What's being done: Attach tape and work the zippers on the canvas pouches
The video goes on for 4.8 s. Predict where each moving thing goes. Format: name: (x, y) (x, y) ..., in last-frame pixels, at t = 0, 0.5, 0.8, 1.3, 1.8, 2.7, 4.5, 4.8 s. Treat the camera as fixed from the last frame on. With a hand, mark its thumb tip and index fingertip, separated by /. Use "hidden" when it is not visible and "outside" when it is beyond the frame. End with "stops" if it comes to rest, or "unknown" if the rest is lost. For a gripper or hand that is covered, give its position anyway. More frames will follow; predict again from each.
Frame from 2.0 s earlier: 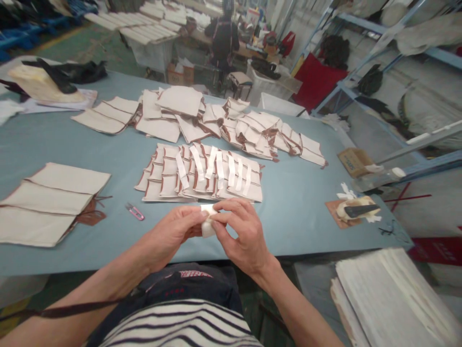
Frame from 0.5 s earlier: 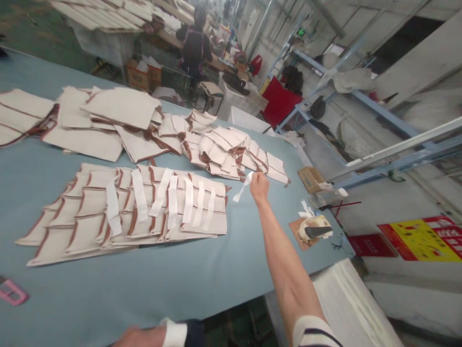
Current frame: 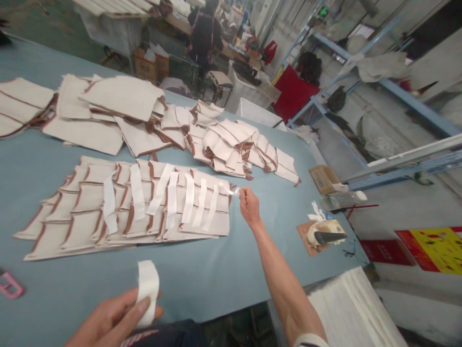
bunch of white tape strips: hidden (144, 297) (129, 305) outside outside outside hidden (157, 274)
white tape strip: (230, 190) (221, 207) (221, 212) stops
white tape strip: hidden hidden hidden hidden hidden hidden (251, 184) (240, 207)
right hand: (236, 192)/(239, 187) (218, 223)/(221, 217) (220, 230)/(223, 224) outside outside outside (261, 170)/(265, 168) (241, 199)/(245, 196)

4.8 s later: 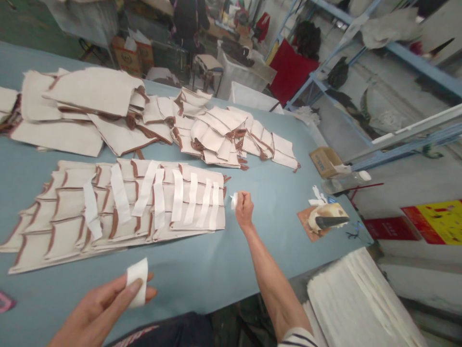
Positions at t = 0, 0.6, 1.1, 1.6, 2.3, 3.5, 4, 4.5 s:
bunch of white tape strips: (137, 282) (119, 314) outside outside outside hidden (157, 305) (162, 288)
white tape strip: (234, 200) (229, 221) stops
white tape strip: hidden hidden hidden hidden hidden (251, 235) (257, 191) (245, 220)
left hand: (145, 282)/(154, 281) (130, 309)/(148, 293) outside outside outside unknown
right hand: (234, 192)/(238, 188) (230, 234)/(235, 225) outside outside outside (270, 202)/(270, 201) (262, 179)/(266, 177) (240, 233)/(242, 226)

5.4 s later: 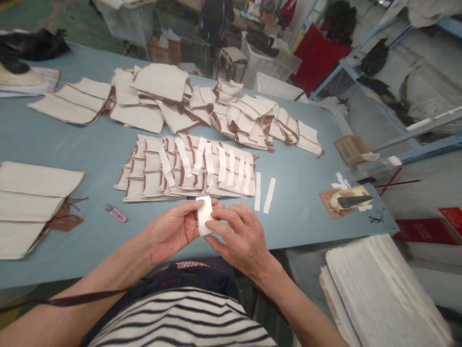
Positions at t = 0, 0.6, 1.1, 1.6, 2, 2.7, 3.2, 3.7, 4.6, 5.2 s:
bunch of white tape strips: (204, 216) (187, 232) (191, 224) (213, 225) (242, 223) (206, 214) (197, 210) (189, 229) stops
white tape strip: hidden hidden hidden (250, 201) (283, 207) (305, 197) (303, 193) (243, 220) (214, 251) (222, 251)
left hand: (206, 203)/(216, 203) (193, 216)/(202, 219) (207, 243)/(210, 225) (216, 231)/(212, 243) (236, 227)/(221, 239) (199, 218)/(195, 217) (185, 212)/(182, 206) (237, 233)/(242, 218) (222, 265)/(227, 260) (224, 277)/(220, 288)
right hand: (209, 228)/(205, 227) (200, 236)/(194, 244) (206, 232)/(200, 240) (279, 186)/(272, 192) (307, 192)/(304, 195) (332, 184)/(328, 192) (314, 184)/(305, 192) (243, 212)/(247, 218) (235, 200)/(241, 206) (252, 202)/(253, 208)

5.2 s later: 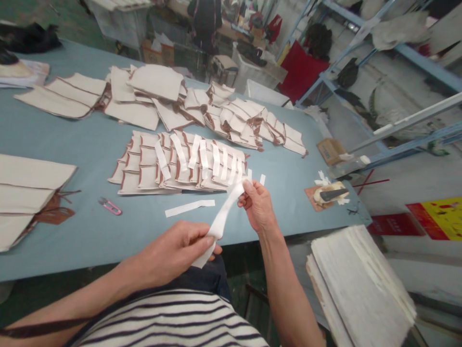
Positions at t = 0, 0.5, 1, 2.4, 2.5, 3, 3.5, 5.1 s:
white tape strip: (219, 224) (199, 235) (203, 221) (144, 229) (115, 228) (42, 228) (22, 191) (5, 199)
white tape backing scrap: hidden (266, 218) (255, 276) hidden hidden hidden hidden hidden
left hand: (221, 241)/(217, 255) (206, 238)/(206, 245) (205, 213)/(214, 210) (141, 233)/(139, 246) (103, 232)/(102, 245) outside/(6, 229) (36, 194)/(45, 215) outside
right hand: (244, 180)/(245, 190) (272, 213)/(265, 220) (267, 269)/(270, 267) (157, 214)/(174, 223) (132, 212)/(150, 225) (79, 239)/(83, 248) (29, 200)/(8, 189) outside/(23, 205)

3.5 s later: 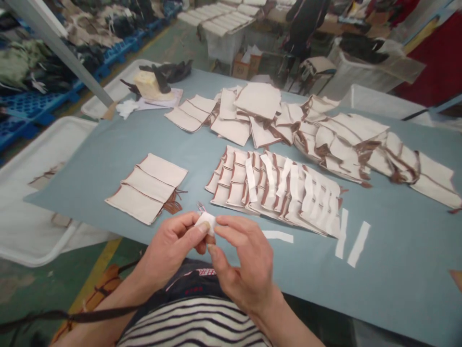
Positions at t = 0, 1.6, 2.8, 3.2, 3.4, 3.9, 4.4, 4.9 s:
white tape strip: (206, 224) (187, 218) (207, 231) (208, 195) (183, 183) (153, 237) (171, 236) (172, 234)
cream canvas pouch with brown trim: (147, 187) (147, 187) (150, 194) (147, 200) (156, 226) (155, 242) (159, 245) (157, 249)
left hand: (209, 225)/(208, 241) (174, 220)/(174, 234) (154, 163)/(153, 163) (113, 197)/(117, 207) (111, 228)/(126, 232) (142, 249)/(144, 265) (144, 249)/(142, 264) (144, 244)/(134, 263)
right hand: (216, 240)/(212, 232) (188, 210)/(191, 222) (206, 219)/(212, 232) (208, 192)/(213, 199) (193, 183)/(194, 190) (149, 232)/(158, 241) (141, 248)/(169, 225) (148, 243)/(170, 223)

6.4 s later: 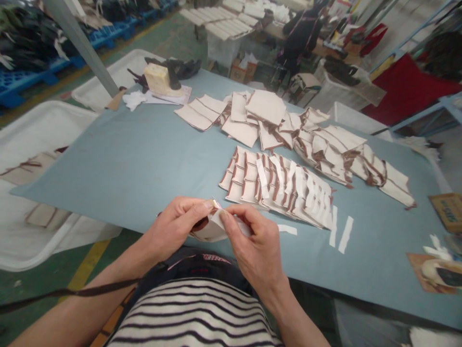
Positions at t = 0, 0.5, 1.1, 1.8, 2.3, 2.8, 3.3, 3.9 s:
white tape strip: (220, 216) (229, 220) (234, 221) (214, 221) (232, 272) (239, 288) (242, 287) outside
cream canvas pouch with brown trim: (207, 228) (205, 225) (208, 226) (215, 247) (223, 263) (235, 270) (239, 271) (236, 255)
left hand: (217, 206)/(196, 226) (212, 198)/(196, 222) (213, 216)/(211, 230) (208, 216)/(202, 230) (215, 233)/(215, 252) (217, 244)/(228, 250) (220, 252)/(237, 245) (233, 302)/(206, 316)
right hand: (225, 213)/(220, 220) (222, 204)/(218, 212) (224, 209)/(223, 217) (212, 200)/(217, 221) (216, 245)/(227, 227) (235, 258)/(258, 265) (244, 255)/(251, 268) (257, 301)/(263, 323)

